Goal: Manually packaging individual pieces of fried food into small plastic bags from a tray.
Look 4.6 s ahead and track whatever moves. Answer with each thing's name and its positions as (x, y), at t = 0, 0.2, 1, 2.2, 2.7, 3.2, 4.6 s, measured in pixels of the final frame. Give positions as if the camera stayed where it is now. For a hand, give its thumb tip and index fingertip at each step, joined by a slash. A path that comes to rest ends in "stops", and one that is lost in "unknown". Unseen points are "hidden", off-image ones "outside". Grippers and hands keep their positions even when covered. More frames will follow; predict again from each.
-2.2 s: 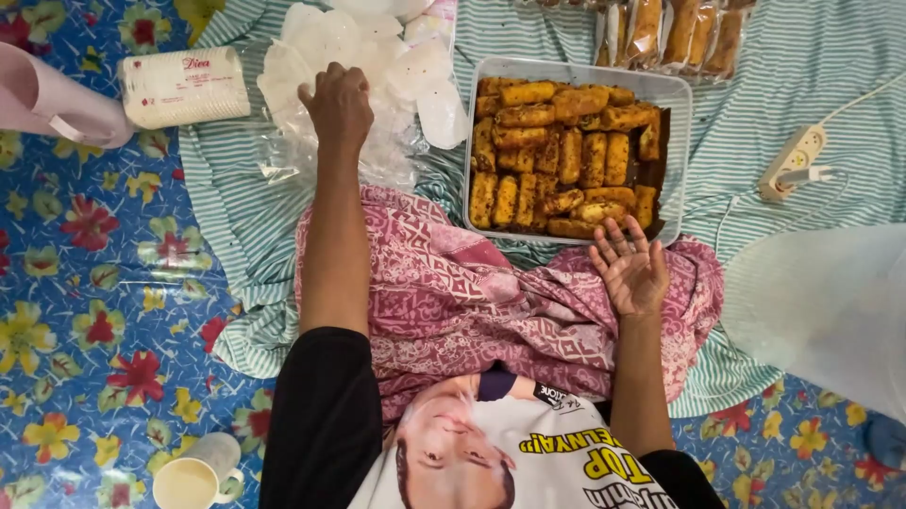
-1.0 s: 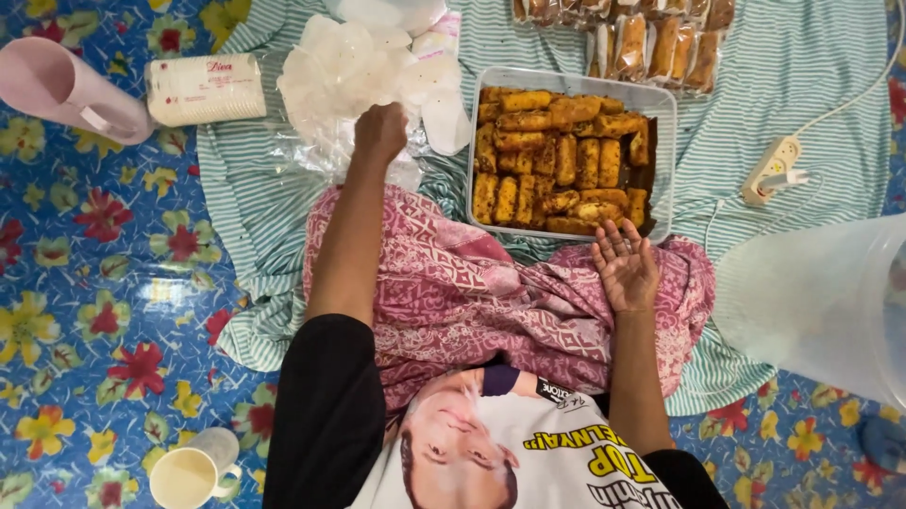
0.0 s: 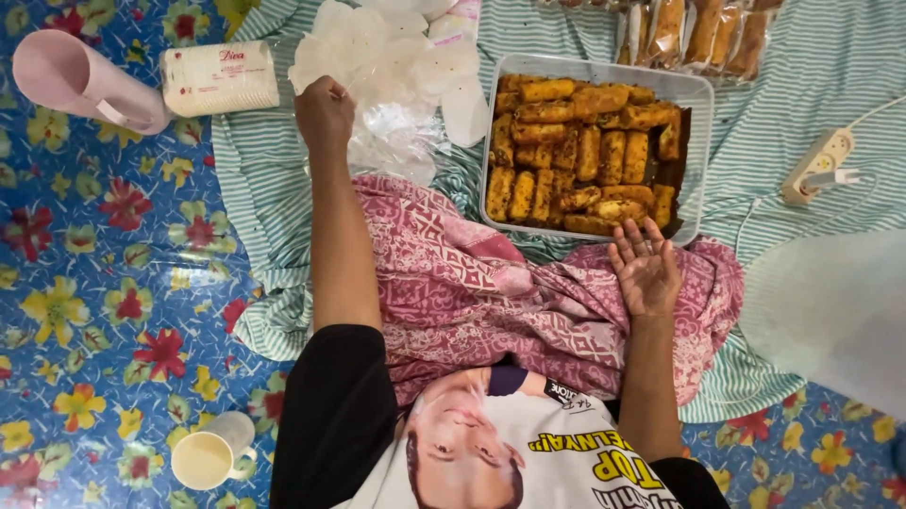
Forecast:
small clear plastic bag: hidden (360, 112) (348, 84) (526, 126) (528, 163) (570, 166) (547, 212)
left hand: (344, 98)/(345, 99) (352, 86)/(356, 88) (332, 52)/(324, 52) (460, 145)/(460, 143) (463, 145)/(462, 154) (403, 101)/(402, 100) (551, 191)/(552, 188)
right hand: (668, 242)/(646, 221) (667, 242)/(645, 221) (641, 229)/(627, 204) (565, 133)/(566, 137) (573, 141)/(572, 146) (614, 155)/(613, 161) (523, 217)/(542, 206)

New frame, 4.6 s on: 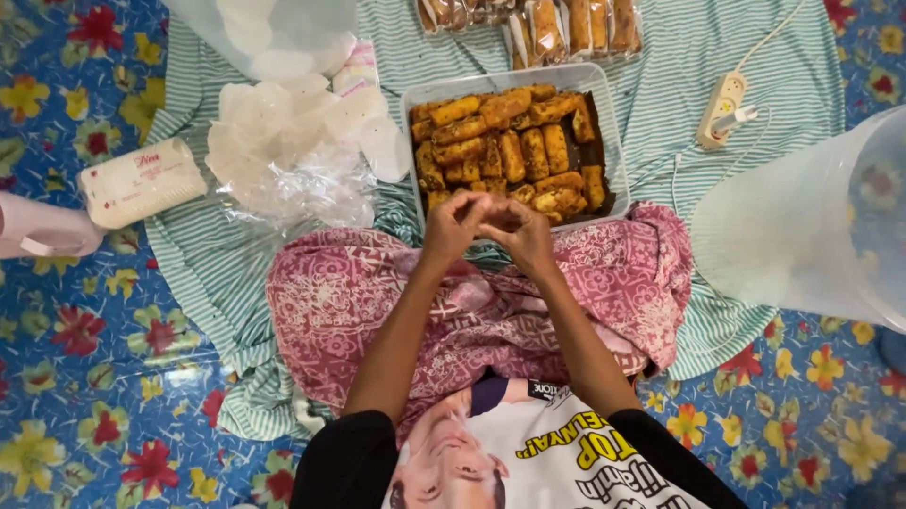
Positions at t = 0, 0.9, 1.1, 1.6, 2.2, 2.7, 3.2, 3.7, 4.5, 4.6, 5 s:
small clear plastic bag: (490, 221) (494, 209) (494, 212) (483, 218) (494, 215) (494, 219) (501, 218) (498, 241) (487, 244) (488, 242) (490, 232)
left hand: (487, 201)/(488, 198) (498, 235)/(483, 183) (485, 211)/(486, 190) (465, 195)/(468, 211) (463, 189)/(465, 214) (470, 197)/(474, 197) (479, 211)/(472, 176) (490, 215)/(482, 174) (481, 209)/(476, 179) (478, 209)/(473, 179) (475, 206)/(468, 183)
right hand: (470, 231)/(484, 217) (507, 201)/(507, 204) (507, 203)/(508, 206) (492, 248)/(496, 215) (531, 215)/(532, 241) (532, 221)/(531, 231) (533, 219)/(528, 222) (531, 213)/(513, 201) (495, 228)/(487, 220) (520, 206)/(486, 219) (498, 229)/(502, 225)

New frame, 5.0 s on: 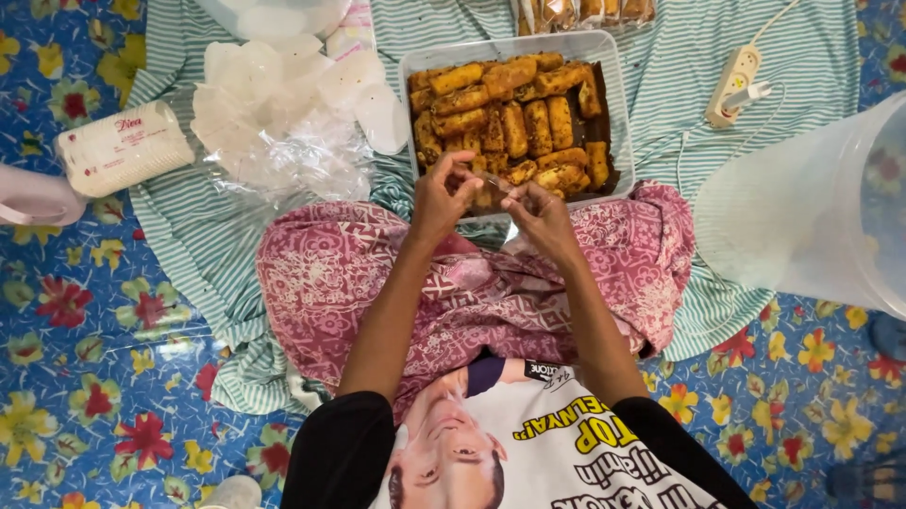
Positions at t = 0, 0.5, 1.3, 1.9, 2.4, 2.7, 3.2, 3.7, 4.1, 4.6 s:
small clear plastic bag: (494, 209) (494, 215) (493, 219) (496, 213) (493, 210) (495, 200) (501, 204) (489, 196) (499, 192) (484, 158)
left hand: (479, 181)/(472, 156) (492, 196)/(498, 166) (481, 190)/(481, 155) (492, 201)/(475, 171) (481, 179)/(486, 175) (489, 189)/(486, 190) (497, 210)/(493, 191) (459, 164)/(464, 169) (461, 152)/(464, 184) (491, 181)/(490, 168)
right hand: (502, 206)/(506, 201) (520, 190)/(501, 184) (499, 213)/(497, 199) (509, 196)/(510, 194) (508, 206)/(509, 201) (505, 205)/(507, 202) (509, 201)/(507, 203) (517, 226)/(520, 204) (532, 193)/(534, 203) (518, 195)/(511, 207)

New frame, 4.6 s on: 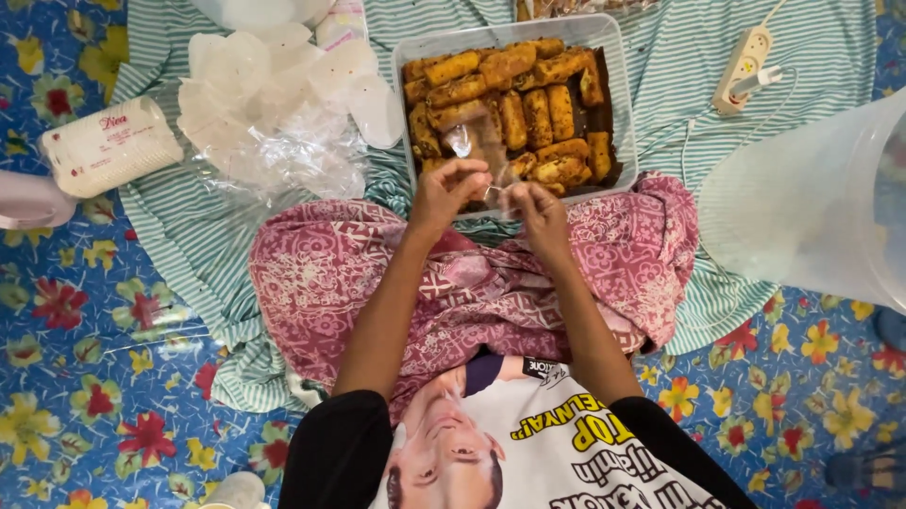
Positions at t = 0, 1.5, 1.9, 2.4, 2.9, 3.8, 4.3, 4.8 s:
small clear plastic bag: (478, 153) (517, 159) (506, 168) (506, 178) (503, 180) (493, 185) (506, 137) (512, 174)
left hand: (487, 177)/(486, 163) (495, 194)/(490, 161) (499, 195)/(490, 161) (499, 194)/(493, 172) (498, 196)/(490, 170) (495, 187)/(492, 189) (485, 182)/(476, 170) (493, 181)/(488, 191)
right hand: (515, 191)/(507, 203) (524, 159)/(521, 153) (527, 155)/(524, 172) (512, 165)/(513, 168) (502, 176)/(512, 177) (503, 177)/(511, 193) (491, 208)/(526, 181) (505, 203)/(511, 192)

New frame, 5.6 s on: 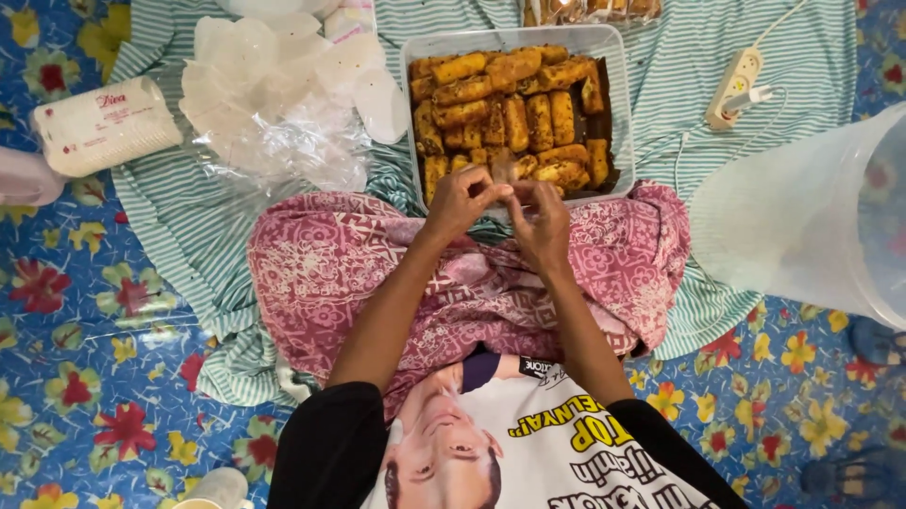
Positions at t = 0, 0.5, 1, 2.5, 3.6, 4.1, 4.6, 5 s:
small clear plastic bag: (505, 173) (525, 166) (544, 161) (506, 259) stops
white oval paper liner: hidden hidden hidden (362, 63) (464, 103) (518, 156) (491, 159) (470, 127)
left hand: (509, 186)/(490, 194) (500, 182)/(498, 174) (513, 192)/(501, 151) (367, 80)/(370, 79) (431, 117)/(431, 112) (506, 167)/(497, 154) (472, 117)/(499, 129) (426, 95)/(478, 101)
right hand: (506, 196)/(513, 192) (517, 195)/(522, 191) (547, 193)/(547, 194) (513, 289)/(512, 275) (559, 210)/(565, 203) (543, 163)/(540, 159) (515, 149)/(520, 124) (582, 72)/(569, 48)

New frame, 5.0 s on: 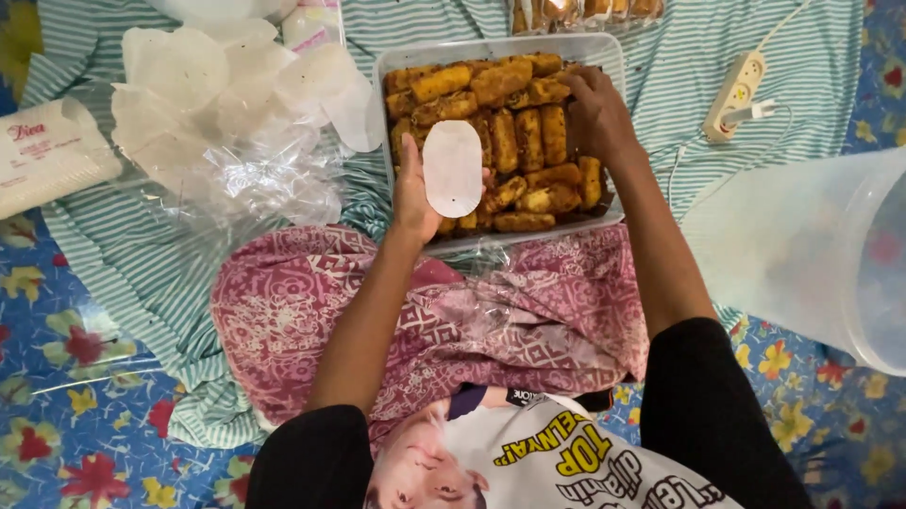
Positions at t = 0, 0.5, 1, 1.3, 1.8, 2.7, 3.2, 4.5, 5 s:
white oval paper liner: (453, 168) (448, 159) (444, 157) (443, 155) (444, 170) (446, 188) (469, 212) (486, 168) (498, 186)
golden fried food piece: (569, 84) (566, 81) (560, 86) (525, 106) (455, 162) (446, 186) (468, 212) (480, 173) (492, 188)
left hand: (403, 138)/(462, 134) (396, 131)/(454, 125) (395, 131)/(450, 120) (396, 128)/(439, 118) (404, 141)/(437, 125) (407, 151)/(431, 135) (463, 171)/(471, 155) (479, 189)/(472, 155) (490, 204)/(492, 167)
right hand: (575, 96)/(562, 72) (568, 98)/(545, 68) (558, 112)/(552, 74) (514, 150)/(530, 126) (448, 181)/(472, 156) (450, 189)/(473, 165) (480, 206)/(486, 190) (531, 161)/(534, 155) (502, 210)/(510, 173)

